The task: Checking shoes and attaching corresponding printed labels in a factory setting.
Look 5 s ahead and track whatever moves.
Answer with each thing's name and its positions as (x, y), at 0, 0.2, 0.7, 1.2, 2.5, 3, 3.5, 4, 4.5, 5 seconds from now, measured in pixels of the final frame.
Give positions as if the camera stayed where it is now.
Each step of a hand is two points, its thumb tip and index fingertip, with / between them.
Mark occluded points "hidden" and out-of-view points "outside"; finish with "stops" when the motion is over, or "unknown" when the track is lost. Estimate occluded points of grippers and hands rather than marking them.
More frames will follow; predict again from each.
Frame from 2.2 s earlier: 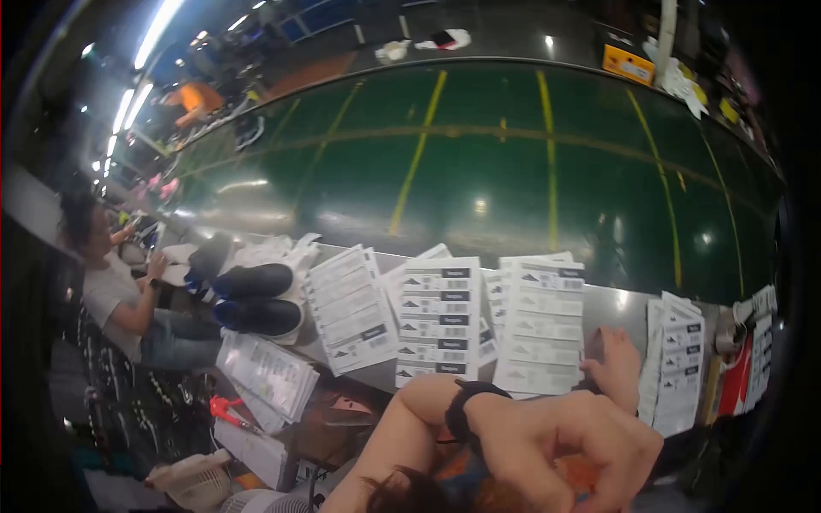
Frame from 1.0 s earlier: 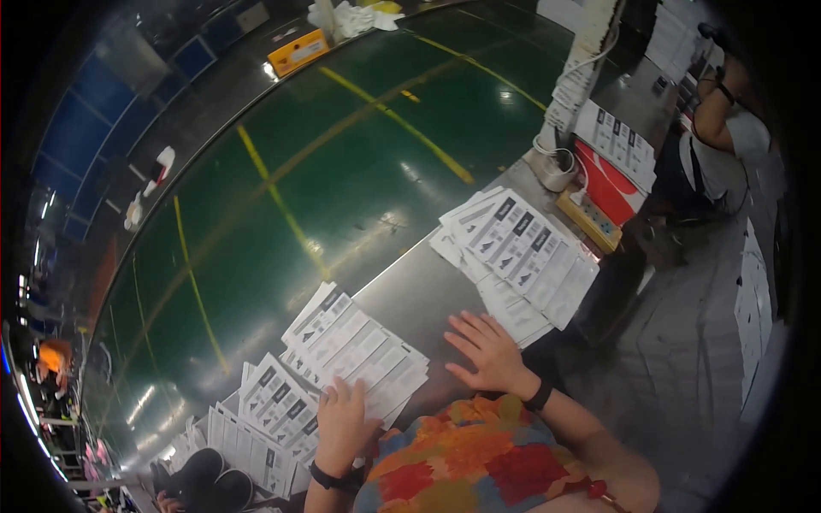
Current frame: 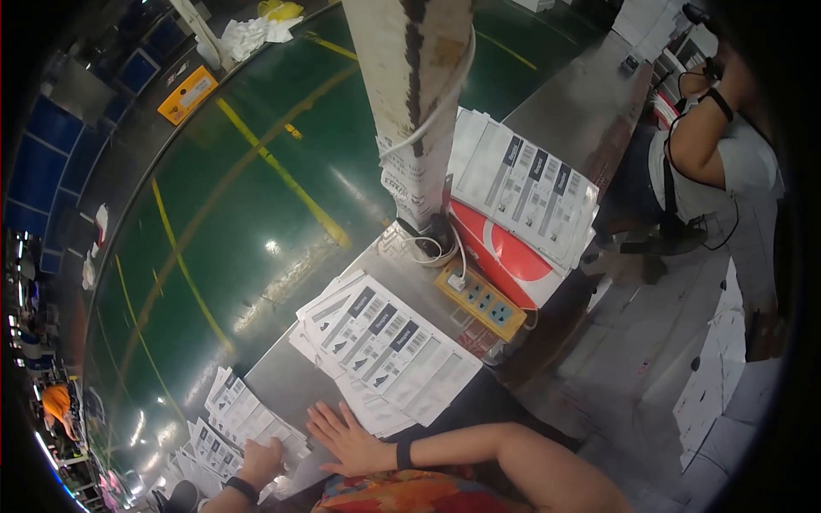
stack of white-shoe label sheets: (523, 186) (523, 186) (523, 186) (535, 206) hidden outside outside outside hidden hidden
left hand: (285, 473)/(269, 450) (287, 472)/(273, 450) (292, 466)/(279, 443) (288, 448)/(281, 441) unknown
right hand: (323, 467)/(311, 423) (321, 468)/(309, 423) (522, 274)/(510, 276) (542, 176)/(561, 166) unknown

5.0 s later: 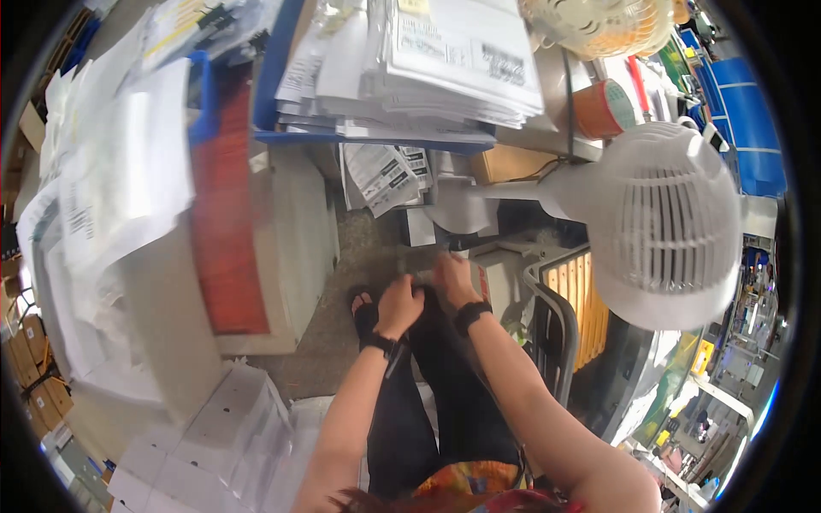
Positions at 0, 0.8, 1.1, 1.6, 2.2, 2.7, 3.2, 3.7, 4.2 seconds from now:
thick pile of bundled label sheets: (382, 173) (369, 166) (369, 171) (387, 167) (395, 164) (389, 161) (395, 159) (401, 162) (407, 160)
left hand: (419, 289)/(410, 277) (361, 186)/(351, 177) (363, 187)/(354, 177) (380, 185)/(364, 170) (375, 185)/(367, 167) (412, 213)/(416, 200) (418, 196)/(417, 176) (388, 183)/(393, 177) (379, 177)/(388, 169)
right hand: (440, 253)/(436, 257) (411, 169)/(418, 156) (411, 158)/(431, 146) (409, 141)/(417, 140) (414, 132)/(412, 128) (408, 136)/(433, 130) (400, 136)/(403, 134) (416, 152)/(414, 148) (406, 151)/(420, 144)

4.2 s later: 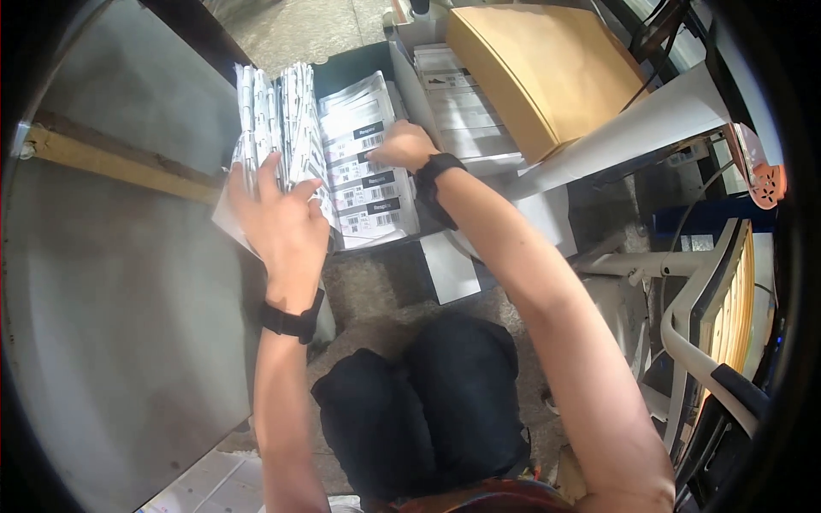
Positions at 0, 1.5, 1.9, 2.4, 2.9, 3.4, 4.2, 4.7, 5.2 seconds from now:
thick pile of bundled label sheets: (276, 135) (282, 125) (272, 132) (273, 134) (289, 124) (282, 128) (266, 143) (275, 134) (286, 132)
left hand: (306, 206)/(316, 185) (308, 185)/(295, 174) (305, 186)/(297, 176) (307, 185)/(301, 175) (329, 181)/(309, 178) (325, 182)/(311, 181) (322, 182)/(314, 180) (323, 187)/(311, 182) (342, 179)/(320, 174)
right hand: (369, 155)/(393, 139) (310, 181)/(331, 155) (399, 157)/(401, 152) (402, 155)/(414, 148) (374, 160)/(378, 155) (396, 140)/(405, 140) (380, 160)/(404, 153) (372, 157)/(398, 155) (336, 124)/(342, 131)

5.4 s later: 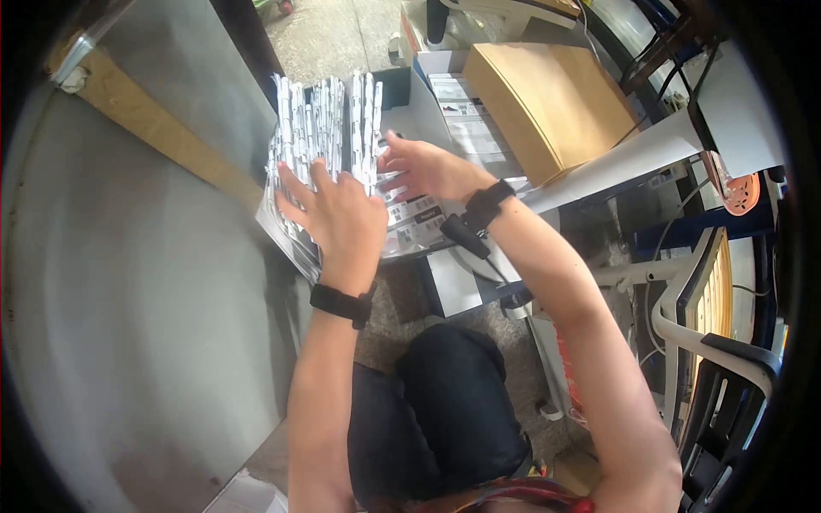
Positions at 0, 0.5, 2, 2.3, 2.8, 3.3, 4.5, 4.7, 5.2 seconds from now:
thick pile of bundled label sheets: (323, 139) (342, 138) (319, 143) (325, 141) (315, 141) (318, 138) (314, 146) stops
fanned bundle of label sheets: (413, 221) (410, 199) (487, 337) (437, 423) (444, 432) stops
bundle of pink-shoe label sheets: hidden hidden (406, 195) (406, 195) (400, 200) (405, 198) (445, 99) (480, 131) (437, 440)
left hand: (363, 197)/(347, 192) (380, 199)/(354, 180) (343, 215)/(349, 192) (354, 212)/(356, 189) (352, 209)/(357, 190) stops
right hand: (387, 139)/(379, 164) (400, 158)/(406, 166) (544, 366)/(535, 316) (482, 437)/(478, 402) (394, 169)/(402, 140) (402, 176)/(404, 138) (444, 45)/(432, 27) (528, 118)/(520, 73) (461, 434)/(431, 405)

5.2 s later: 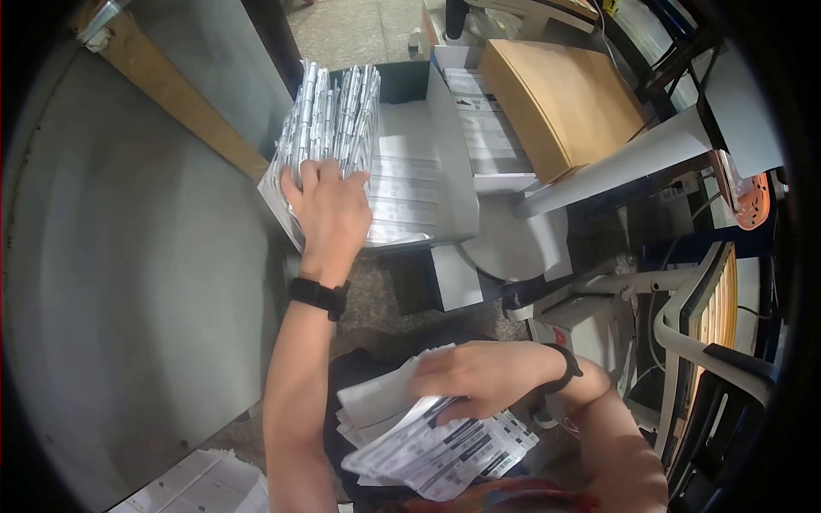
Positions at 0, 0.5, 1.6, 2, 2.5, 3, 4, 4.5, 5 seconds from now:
thick pile of bundled label sheets: (327, 131) (323, 132) (452, 134) stops
bundle of pink-shoe label sheets: (423, 430) (487, 445) stops
partly used pink-shoe label sheets: (403, 199) (404, 190) (415, 195) (340, 289) (324, 317) (326, 325) (398, 327) (420, 221) (446, 216)
left hand: (356, 191)/(363, 178) (358, 190)/(366, 178) (421, 265)/(364, 191) (334, 349)/(324, 310) (310, 369)/(302, 337) (308, 397)/(294, 340) (331, 292)/(379, 256) (332, 240)/(362, 232) (360, 225)/(390, 221)
right hand: (449, 427)/(420, 393) (407, 182)/(416, 144) (445, 251)/(418, 216) (443, 327)/(435, 325) (406, 341)/(394, 324) (400, 363)/(379, 333) (491, 404)/(487, 363) (491, 373)/(486, 367) (510, 357)/(516, 351)

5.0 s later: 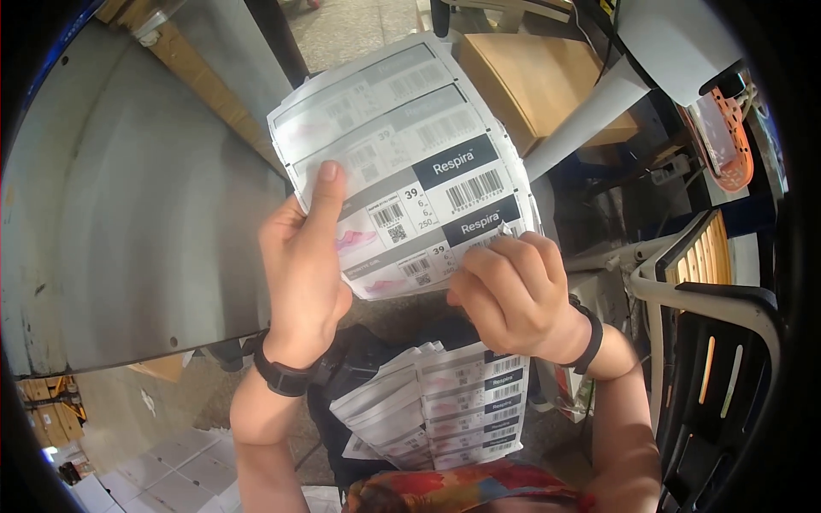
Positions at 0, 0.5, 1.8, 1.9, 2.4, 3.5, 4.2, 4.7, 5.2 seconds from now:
partly used pink-shoe label sheets: (404, 167) (365, 176) (421, 292) (424, 280) (393, 259) (402, 240) (321, 323) (354, 324) (394, 330)
rubber band: hidden hidden (586, 301) (594, 291) hidden (497, 232) (617, 301) (600, 276) (507, 319)
left hand: (330, 162)/(358, 169) (277, 140)/(308, 150) (338, 258)/(356, 269) (339, 250)/(359, 256) (351, 226)/(380, 230) (272, 234)/(320, 213) (282, 354)/(266, 320) (301, 342)/(300, 315) (382, 374)/(373, 341)
right hand: (466, 284)/(466, 273) (497, 373)/(480, 377) (552, 292)/(555, 206) (560, 281)/(586, 192) (551, 301)/(548, 280) (447, 225)/(444, 212) (582, 296)/(581, 267) (576, 258)/(563, 237) (465, 302)/(476, 284)

